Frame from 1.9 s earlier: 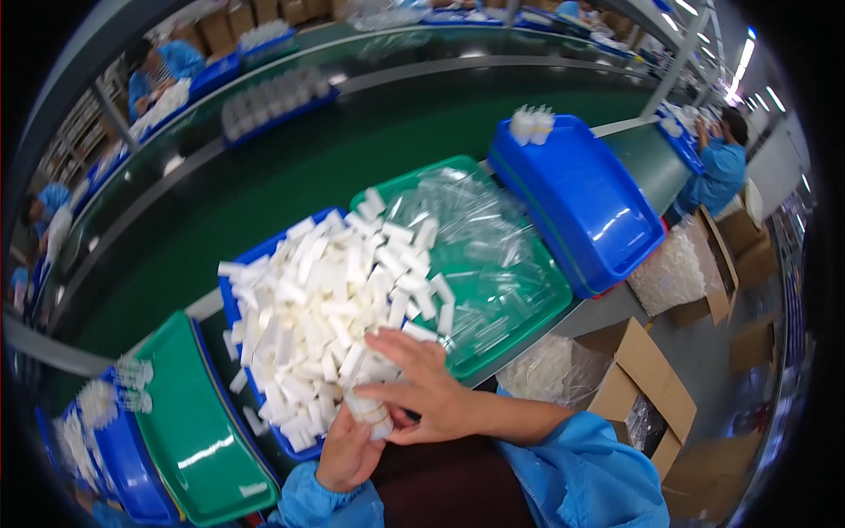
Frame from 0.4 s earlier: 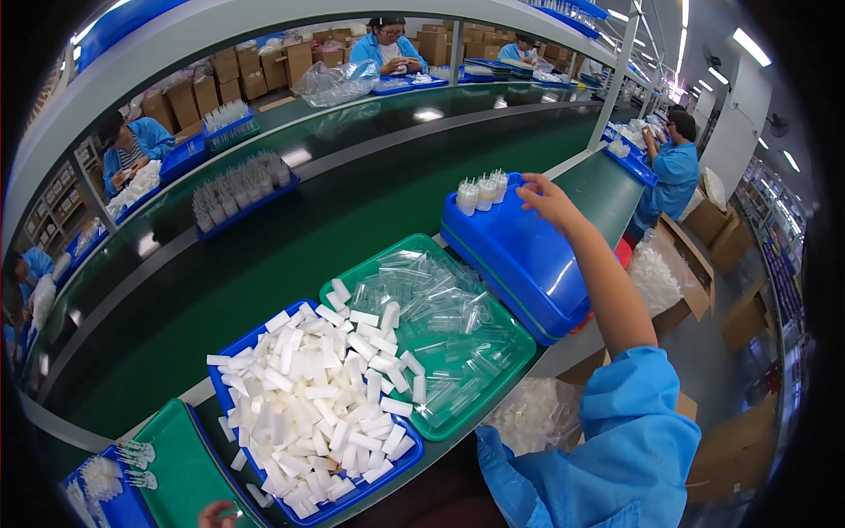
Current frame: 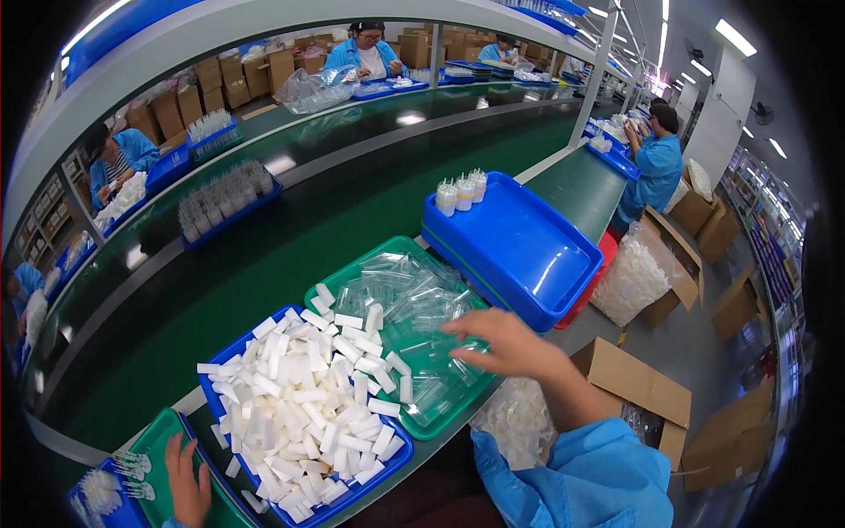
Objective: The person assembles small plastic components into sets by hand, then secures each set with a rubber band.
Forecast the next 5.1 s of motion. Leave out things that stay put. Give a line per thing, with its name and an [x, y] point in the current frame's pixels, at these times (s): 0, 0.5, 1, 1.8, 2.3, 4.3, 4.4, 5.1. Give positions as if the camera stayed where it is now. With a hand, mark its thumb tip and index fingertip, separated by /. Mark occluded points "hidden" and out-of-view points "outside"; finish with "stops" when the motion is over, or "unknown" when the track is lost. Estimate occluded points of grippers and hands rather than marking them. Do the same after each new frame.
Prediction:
white pronged plastic base: [141, 490] [141, 490] [140, 488] [203, 525] [321, 513] [346, 515] [347, 516] [337, 509]
white foam piece: hidden hidden [309, 389] [389, 392] [361, 425] [372, 442] [374, 442] [360, 459]
left hand: [199, 471]/[192, 446] [172, 425]/[157, 402] [180, 482]/[166, 464] outside/[213, 527] [365, 512]/[351, 507] [374, 520]/[361, 514] [375, 519]/[362, 513] [368, 511]/[354, 504]
right hand: [456, 358]/[445, 331] [422, 374]/[409, 352] [319, 397]/[312, 382] [392, 400]/[369, 380] [361, 421]/[347, 407] [373, 430]/[353, 424] [373, 431]/[352, 425] [365, 449]/[353, 437]

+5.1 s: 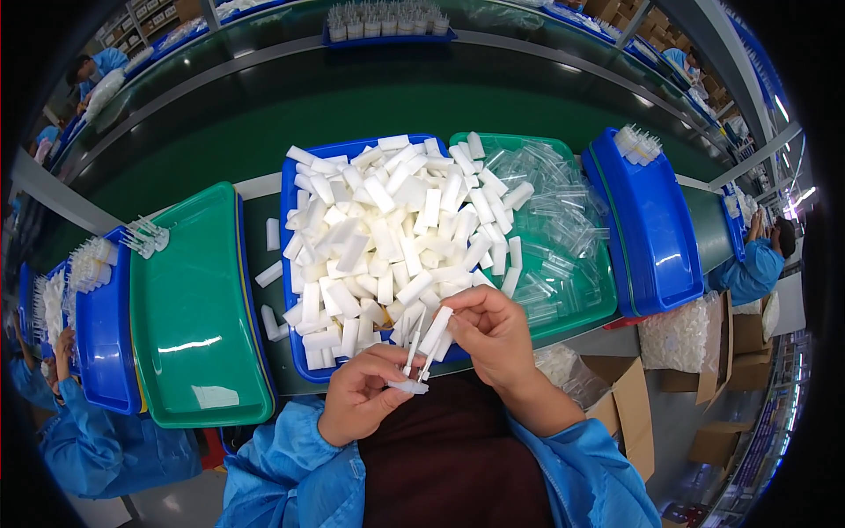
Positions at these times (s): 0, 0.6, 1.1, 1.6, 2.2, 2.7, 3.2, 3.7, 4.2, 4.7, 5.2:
white pronged plastic base: [409, 384] [405, 376] [391, 381] [388, 378] [422, 388] [420, 384] [420, 384] [420, 391] [406, 389] [404, 392] [413, 389]
white foam piece: [436, 331] [426, 354] [417, 358] [413, 358] [442, 367] [441, 367] [441, 369] [442, 377] [430, 362] [427, 367] [436, 365]
white foam piece: hidden hidden hidden [467, 241] [471, 298] [447, 320] [443, 334] [434, 368] [417, 361] [413, 366] [423, 363]
left hand: [409, 395]/[402, 381] [401, 385]/[392, 367] [387, 392]/[377, 372] [388, 392]/[377, 368] [420, 398]/[424, 388] [417, 395]/[429, 392] [413, 396]/[428, 392] [417, 396]/[426, 390] [410, 396]/[405, 382] [405, 400]/[396, 386] [412, 398]/[408, 383]
right hand: [449, 323]/[444, 302] [450, 345]/[436, 327] [463, 264]/[458, 239] [468, 255]/[455, 243] [471, 295]/[470, 272] [462, 314]/[455, 294] [461, 328]/[446, 310] [460, 358]/[447, 346] [462, 323]/[444, 295] [470, 201]/[456, 190] [468, 198]/[454, 184]

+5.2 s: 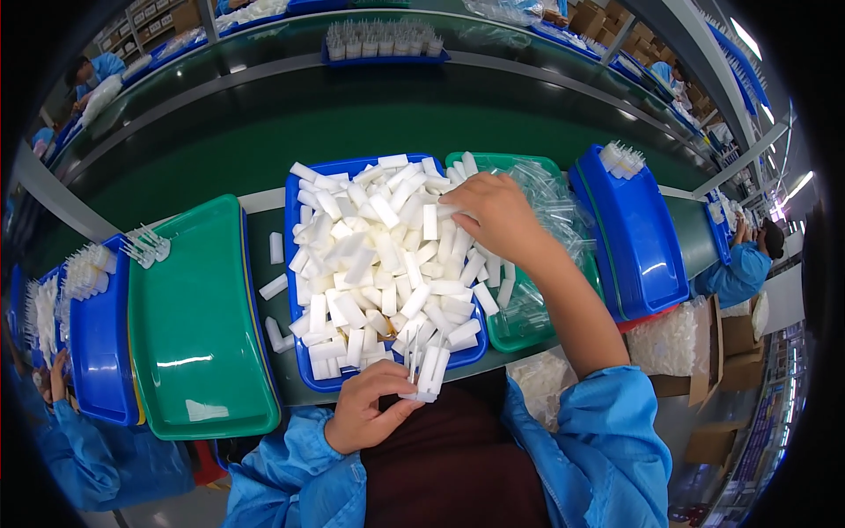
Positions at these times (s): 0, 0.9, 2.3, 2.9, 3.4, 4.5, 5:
white foam piece: [449, 210] [468, 298] [436, 388] [424, 380] [430, 380] [438, 376] [447, 393]
white foam piece: hidden hidden hidden [432, 236] [458, 245] [431, 342] [436, 379]
left hand: [417, 405]/[412, 389] [420, 402]/[430, 396] [415, 404]/[421, 392] [412, 408]/[412, 398] [413, 408]/[416, 396] [411, 401]/[430, 396] [422, 413]/[421, 397]
right hand: [463, 214]/[451, 201] [468, 299]/[466, 273] [456, 372]/[441, 363] [445, 238]/[430, 228] [460, 261]/[445, 249] [447, 335]/[437, 322] [458, 374]/[455, 365]

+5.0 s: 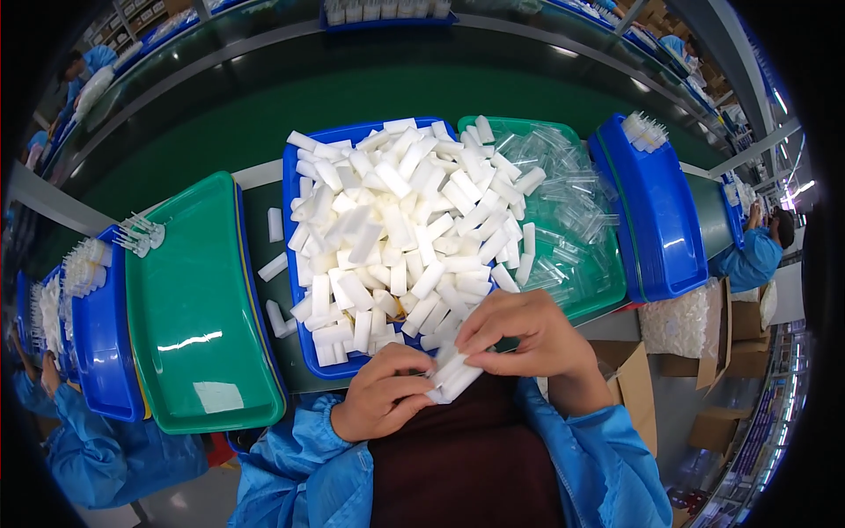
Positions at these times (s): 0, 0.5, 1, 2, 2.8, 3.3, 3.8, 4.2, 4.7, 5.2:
white pronged plastic base: [436, 395] [415, 382] [409, 377] [429, 374] [431, 373] [432, 377] [435, 377] [438, 374] [437, 371] [442, 377]
white foam piece: [450, 367] [422, 355] [422, 353] [444, 359] [448, 361] [452, 365] [454, 367] [455, 363] [454, 361] [459, 367]
white foam piece: hidden hidden [470, 211] [453, 294] [456, 303] [449, 313] [455, 317] [454, 322] [446, 329] [451, 343]
left hand: [434, 401]/[434, 385] [419, 386]/[408, 375] [417, 385]/[413, 379] [428, 388]/[436, 386] [432, 391]/[437, 388] stops
right hand: [474, 362]/[471, 353] [485, 250]/[474, 229] [481, 227]/[465, 216] [468, 291]/[467, 279] [470, 292]/[463, 294] [471, 306]/[464, 319] [473, 310]/[469, 320] [463, 323]/[447, 312] [466, 322]/[447, 310] [471, 334]/[454, 330]

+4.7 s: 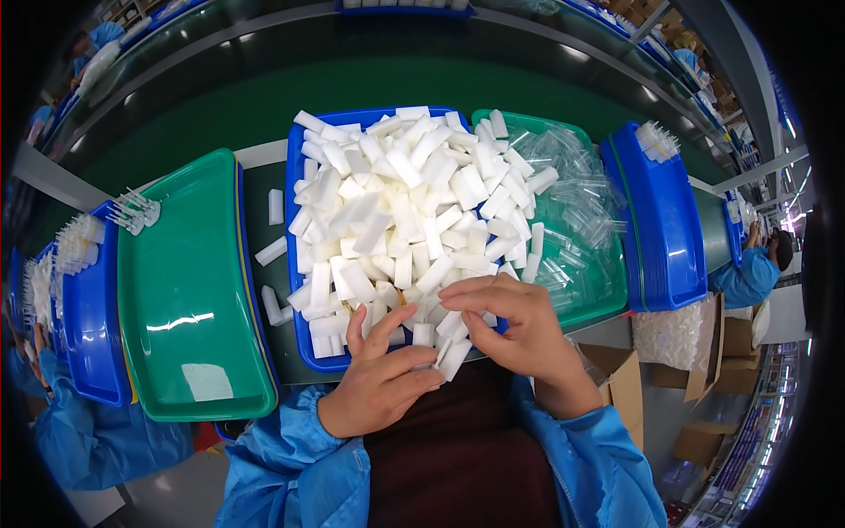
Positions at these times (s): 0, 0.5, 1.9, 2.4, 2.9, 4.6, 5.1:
white pronged plastic base: [437, 368] [441, 375] [424, 348] [418, 345] [414, 350] [396, 343] [393, 350]
left hand: [430, 385]/[434, 382] [434, 390]/[438, 387] [437, 367]/[429, 312] [432, 365]/[428, 310] [443, 369]/[432, 328] [418, 357]/[405, 340] unknown
right hand: [471, 320]/[453, 307] [476, 333]/[459, 328] [453, 353]/[448, 320] [455, 359]/[451, 327] [462, 348]/[466, 328] unknown

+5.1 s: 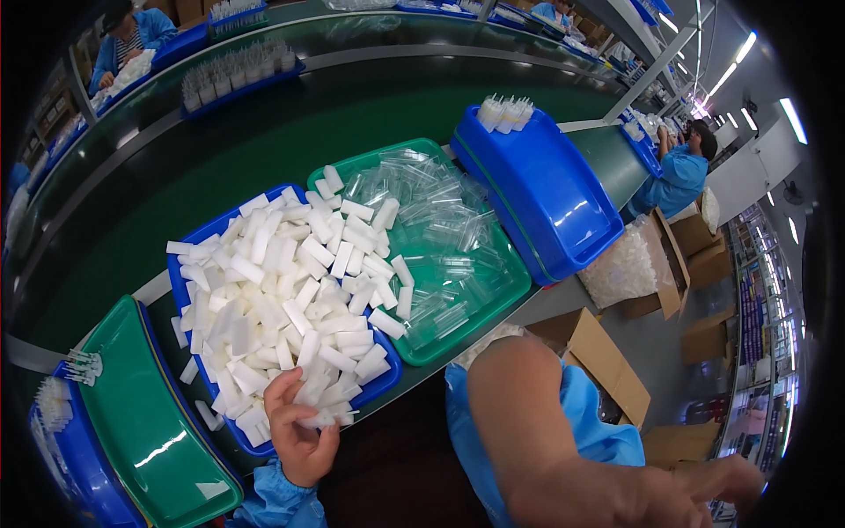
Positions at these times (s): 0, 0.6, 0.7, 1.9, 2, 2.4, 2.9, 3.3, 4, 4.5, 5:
clear plastic tube: hidden hidden hidden [349, 343] [340, 356] [336, 370] [340, 378] [334, 383] [336, 386] [315, 427] [328, 419]

